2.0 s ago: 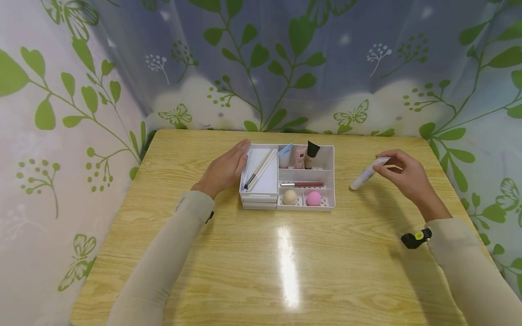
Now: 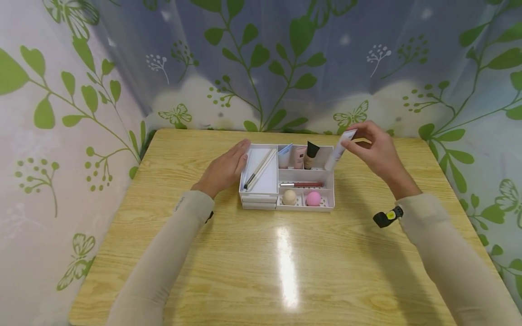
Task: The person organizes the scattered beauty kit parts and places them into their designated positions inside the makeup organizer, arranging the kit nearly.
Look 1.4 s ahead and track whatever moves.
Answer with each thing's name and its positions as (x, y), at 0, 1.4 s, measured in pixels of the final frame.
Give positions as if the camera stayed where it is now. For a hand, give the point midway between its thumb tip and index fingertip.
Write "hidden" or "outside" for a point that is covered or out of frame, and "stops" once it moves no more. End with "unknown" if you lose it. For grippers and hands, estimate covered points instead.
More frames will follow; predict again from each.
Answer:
white cosmetic tube: (339, 150) (327, 158)
right hand: (340, 138) (325, 148)

